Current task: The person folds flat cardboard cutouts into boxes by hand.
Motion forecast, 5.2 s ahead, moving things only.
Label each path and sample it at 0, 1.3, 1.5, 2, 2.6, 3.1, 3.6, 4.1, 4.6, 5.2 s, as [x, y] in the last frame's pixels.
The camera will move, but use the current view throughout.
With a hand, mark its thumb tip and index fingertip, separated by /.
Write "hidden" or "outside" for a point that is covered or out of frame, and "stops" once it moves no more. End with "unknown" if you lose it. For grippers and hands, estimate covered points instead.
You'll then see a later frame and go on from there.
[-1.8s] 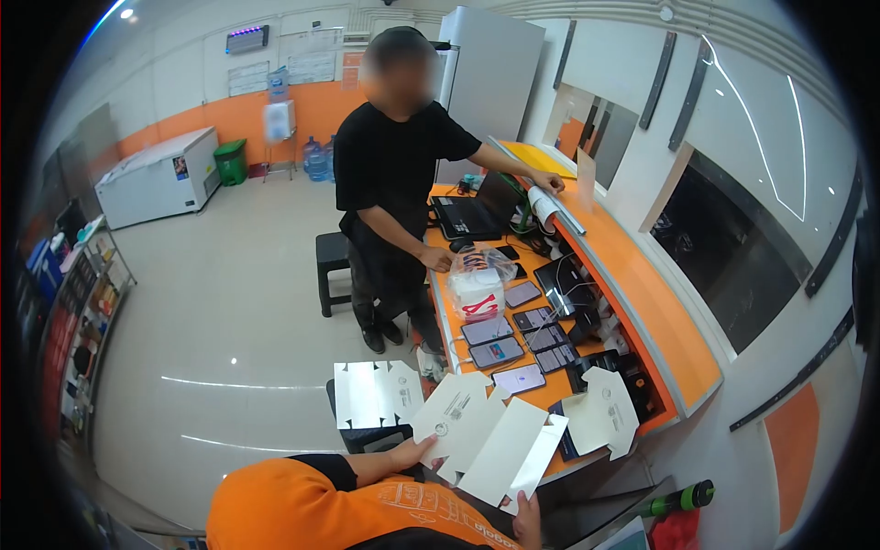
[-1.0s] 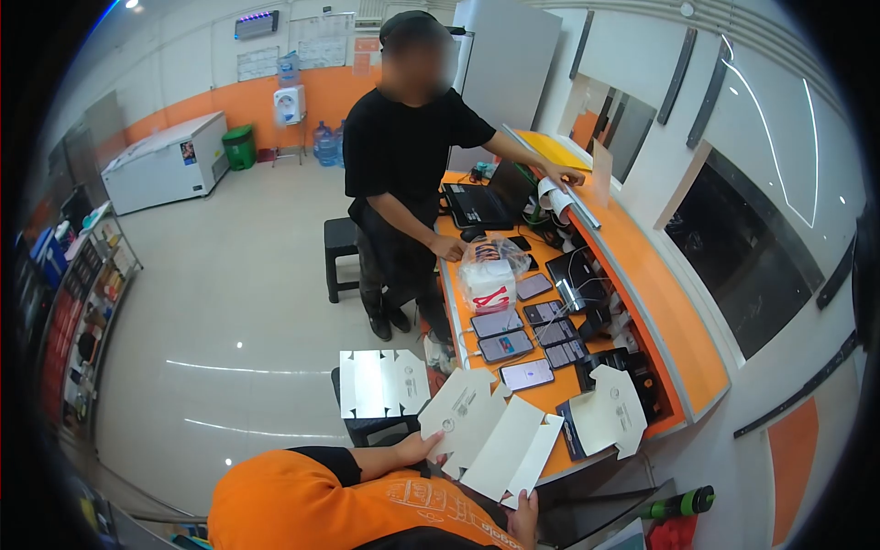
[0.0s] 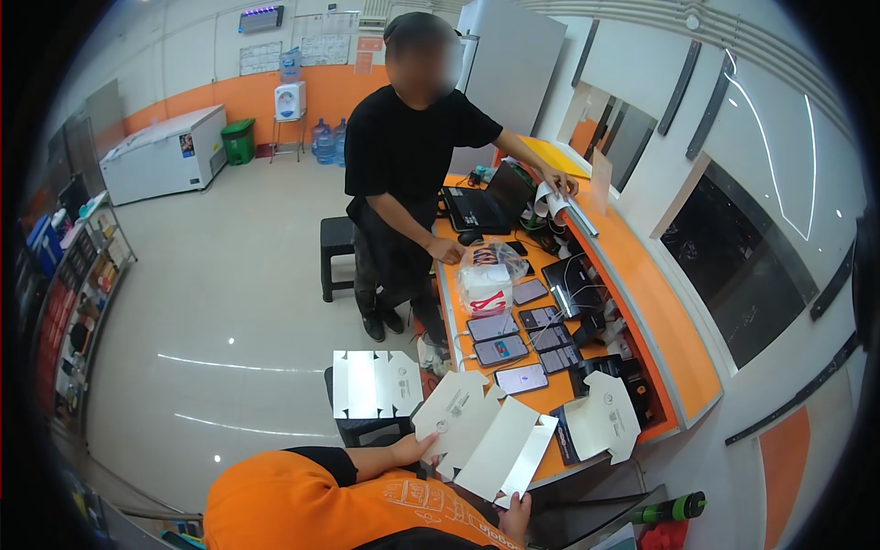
right hand: [519, 493]/[515, 491] [526, 498]/[515, 489] [525, 497]/[513, 490] [512, 498]/[513, 491] [521, 492]/[522, 486] [520, 492]/[517, 486] [528, 493]/[518, 485] [507, 499]/[529, 483] [506, 506]/[515, 485] [507, 496]/[514, 488]

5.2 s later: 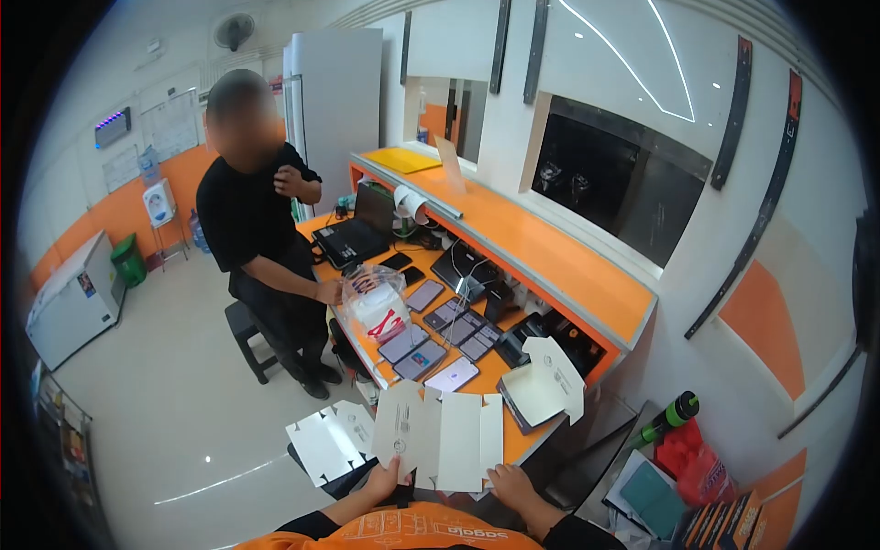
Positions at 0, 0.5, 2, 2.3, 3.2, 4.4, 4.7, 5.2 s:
right hand: [491, 488]/[492, 478] [496, 476]/[492, 474] [488, 487]/[490, 464] [452, 497]/[454, 472] [454, 467]/[454, 457] [462, 485]/[464, 472] [458, 492]/[461, 476] [454, 479]/[450, 467]

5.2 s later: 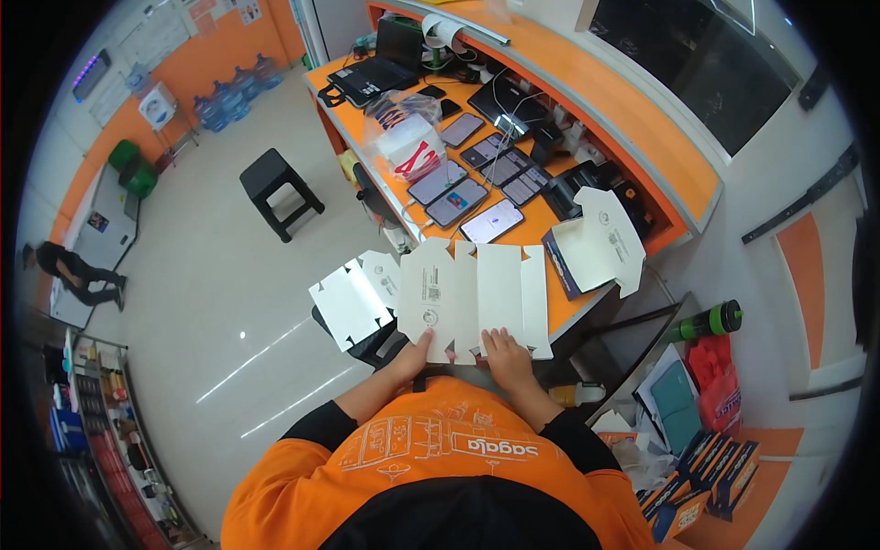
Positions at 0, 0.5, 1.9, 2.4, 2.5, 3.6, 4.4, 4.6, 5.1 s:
flat white cardboard box cutout: [474, 301] [474, 301] [477, 287] [477, 290] [478, 291] [542, 318] [528, 323] stops
left hand: [430, 330]/[445, 337] [421, 324]/[414, 323] [478, 327]/[475, 295] [485, 351]/[493, 323] [492, 352]/[501, 332] [446, 308]/[460, 282] [460, 331]/[464, 334] [448, 315]/[464, 331] [447, 314]/[461, 332]
right hand: [491, 349]/[488, 333] [485, 344]/[486, 335] [503, 330]/[523, 295] [509, 358]/[520, 330] [511, 362]/[523, 334] [593, 363]/[598, 353] [482, 366]/[485, 358] [474, 370]/[483, 349] [474, 369]/[475, 343]

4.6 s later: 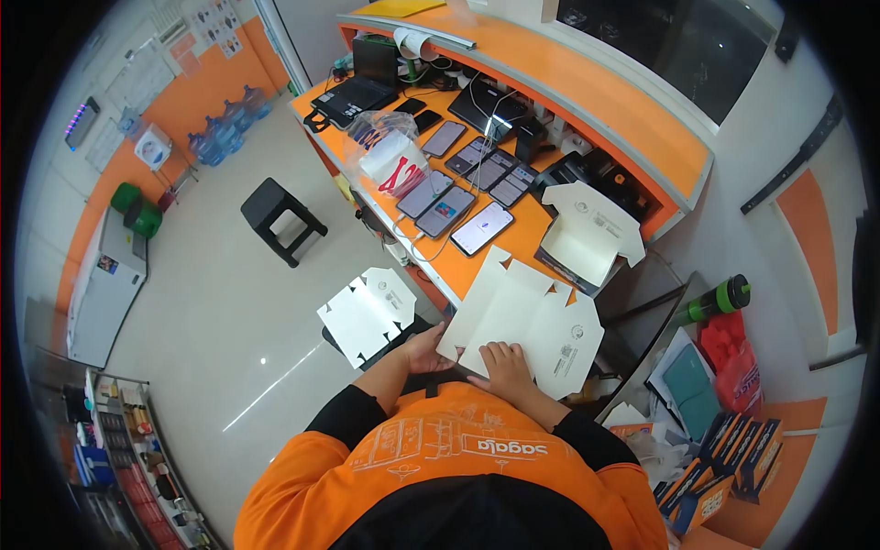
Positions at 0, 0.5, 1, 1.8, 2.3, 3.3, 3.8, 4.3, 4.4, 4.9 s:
left hand: [445, 324]/[463, 338] [445, 323]/[461, 339] [446, 324]/[462, 339] [448, 321]/[465, 334] [434, 343]/[442, 323] [461, 329]/[460, 295] [458, 340]/[469, 293] [491, 365]/[501, 360] [492, 363]/[501, 360] [495, 359]/[495, 359]
right hand: [474, 376]/[481, 354] [475, 374]/[472, 348] [486, 363]/[491, 360] [497, 342]/[520, 311] [490, 352]/[494, 342] [487, 362]/[489, 354] [491, 376]/[497, 353] [521, 400]/[534, 373] [522, 399]/[533, 374] [526, 375]/[536, 371]

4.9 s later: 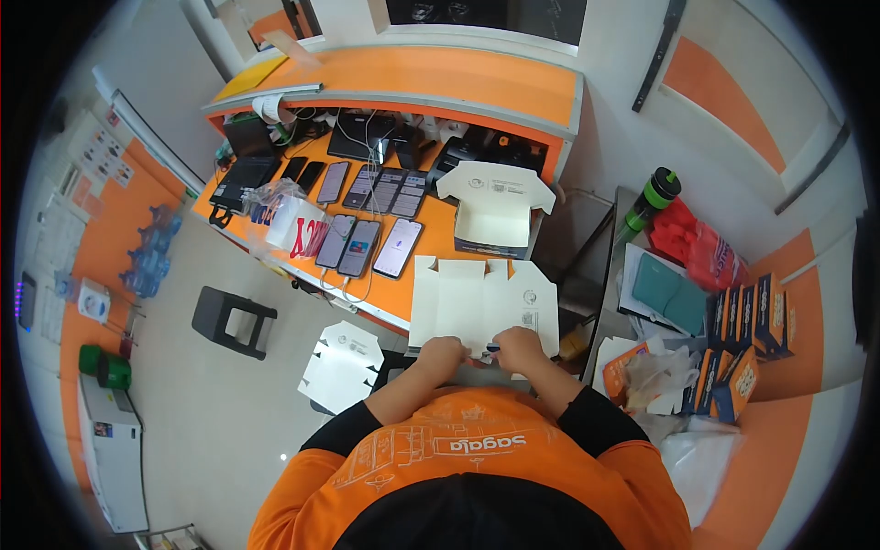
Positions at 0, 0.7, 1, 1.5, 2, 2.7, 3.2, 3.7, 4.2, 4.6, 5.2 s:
flat white cardboard box cutout: [483, 309] [443, 302] [432, 319] [436, 331] [432, 333] [426, 310] [436, 299] [449, 319] [436, 320] [432, 320] [470, 327]
left hand: [461, 358]/[462, 358] [457, 364]/[465, 355] [451, 377]/[462, 360] [448, 382]/[457, 364] [446, 375]/[456, 354] [446, 374]/[454, 355] [448, 375]/[455, 356] [450, 378]/[457, 356] [459, 373]/[458, 358] stops
right hand: [497, 359]/[505, 351] [498, 343]/[500, 316] [499, 282]/[504, 262] [495, 293]/[490, 261] [492, 294]/[490, 278] [487, 306]/[486, 290] [474, 320]/[484, 290] [541, 309]/[551, 313] [514, 328]/[518, 302] [488, 365]/[483, 349] [486, 345]/[487, 338]

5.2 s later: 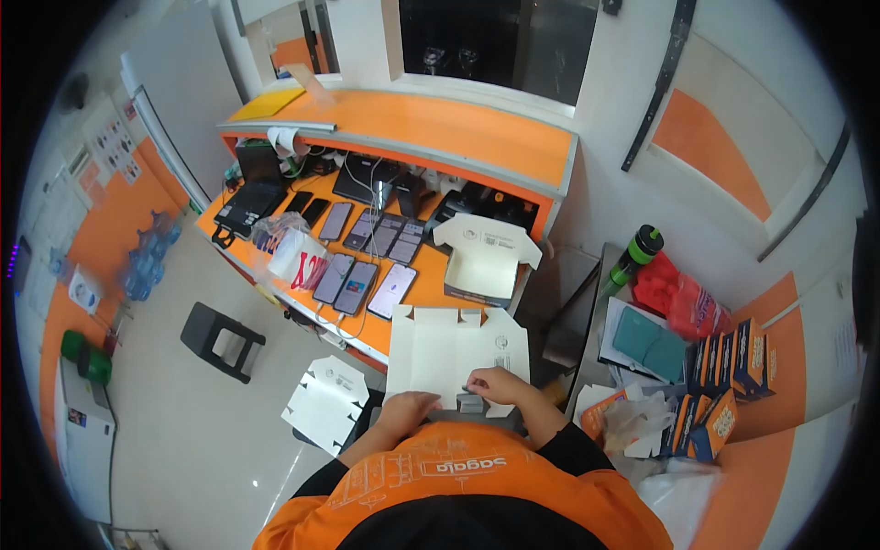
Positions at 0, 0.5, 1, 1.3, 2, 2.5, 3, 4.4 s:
folded orange and blue box with white interior: [485, 260] [480, 262] [470, 263] [446, 359] [441, 392] [450, 389] [600, 390] [425, 348]
folded orange and blue box with white interior: hidden hidden hidden hidden [441, 355] [431, 337] [463, 273] [396, 473]
left hand: [437, 407]/[436, 400] [411, 402]/[414, 388] [400, 377]/[397, 355] [362, 337]/[403, 309] [426, 373]/[435, 346] [402, 341]/[417, 326] [446, 242]/[442, 250] [345, 453]/[349, 444]
right hand: [469, 387]/[470, 381] [499, 242]/[500, 224] [529, 239]/[526, 233] [506, 317]/[493, 307] [461, 379]/[455, 374] [496, 385]/[496, 383] [665, 414]/[667, 407] [562, 534]/outside

